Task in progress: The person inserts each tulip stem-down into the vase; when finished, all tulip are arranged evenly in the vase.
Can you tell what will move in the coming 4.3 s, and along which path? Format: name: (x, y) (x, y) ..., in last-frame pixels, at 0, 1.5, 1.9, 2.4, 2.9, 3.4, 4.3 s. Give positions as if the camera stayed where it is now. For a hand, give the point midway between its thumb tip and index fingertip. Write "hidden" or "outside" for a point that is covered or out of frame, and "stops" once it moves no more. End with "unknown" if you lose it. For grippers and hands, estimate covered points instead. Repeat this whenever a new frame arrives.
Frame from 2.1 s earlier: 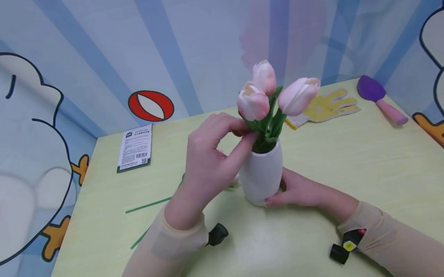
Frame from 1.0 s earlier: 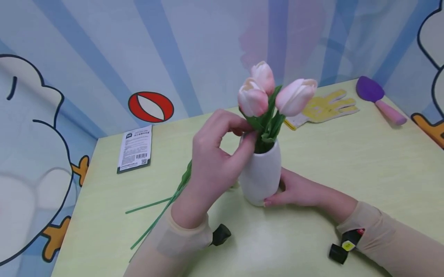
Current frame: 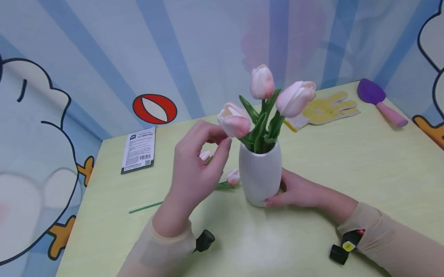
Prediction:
pink tulip with an open petal: (216, 186) (200, 189) (199, 190) (199, 195) (199, 192) (198, 184) (198, 180)
left hand: (229, 138) (202, 187) (199, 188) (198, 191) (199, 189) (199, 183) (201, 179)

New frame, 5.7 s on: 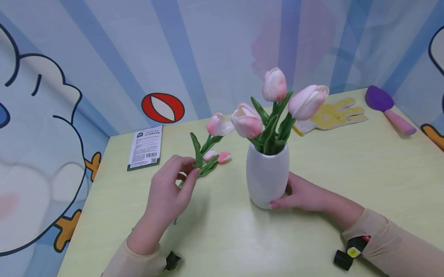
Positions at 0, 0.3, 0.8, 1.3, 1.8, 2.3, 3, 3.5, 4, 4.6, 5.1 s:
pink tulip with an open petal: (198, 165) (197, 165) (192, 162) (191, 160) (187, 160) (188, 160) (191, 161) (186, 160) (171, 145) (156, 121) (107, 96)
left hand: (199, 165) (200, 165) (195, 161) (194, 161) (191, 160) (193, 161) (196, 164) (191, 163) (186, 154) (183, 134) (159, 116)

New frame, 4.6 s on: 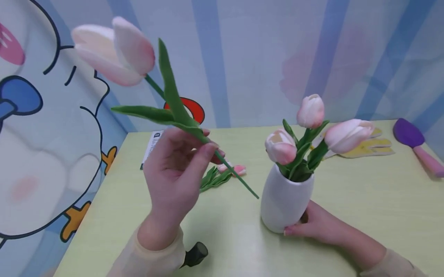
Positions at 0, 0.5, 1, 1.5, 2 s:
pink tulip with an open petal: (186, 125) (148, 95) (129, 98) (127, 106) hidden
left hand: (210, 142) (193, 121) (181, 116) (184, 122) unknown

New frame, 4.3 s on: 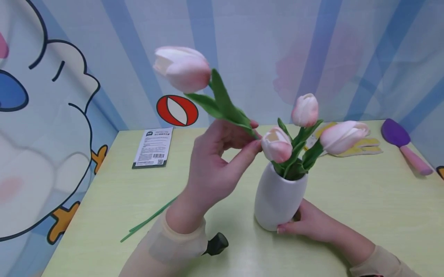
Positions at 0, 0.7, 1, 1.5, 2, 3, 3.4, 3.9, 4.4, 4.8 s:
pink tulip with an open petal: (236, 117) (253, 124) (259, 129) (264, 133) (266, 135) (274, 128) (277, 129) (281, 130) (286, 132) (286, 132)
left hand: (254, 136) (262, 141) (263, 141) (264, 144) (263, 144) (267, 146) (268, 148) (267, 153) (268, 159) (268, 159)

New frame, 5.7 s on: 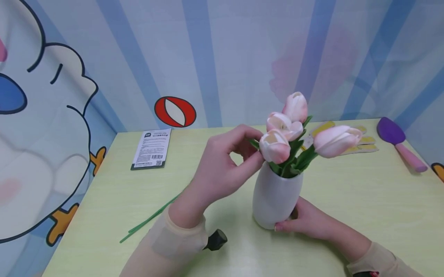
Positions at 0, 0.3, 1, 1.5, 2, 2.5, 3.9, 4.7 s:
pale pink tulip with green stem: (192, 185) (192, 185) (192, 185) (192, 185) (192, 185) (192, 186) (189, 180) (189, 176)
left hand: (261, 148) (255, 143) (244, 140) (221, 150) (197, 174) (186, 190) (186, 186) (188, 181)

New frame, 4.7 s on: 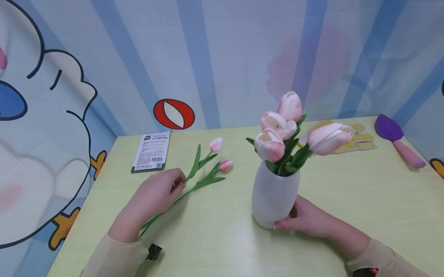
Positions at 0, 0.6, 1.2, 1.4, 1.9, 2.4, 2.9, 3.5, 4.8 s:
pale pink tulip with green stem: (187, 178) (188, 171) (185, 161) (185, 159) (181, 148) (184, 142) (171, 143) (155, 142) (142, 142)
left hand: (188, 183) (191, 174) (188, 168) (189, 168) (190, 163) (199, 162) (194, 162) (187, 157) (180, 152)

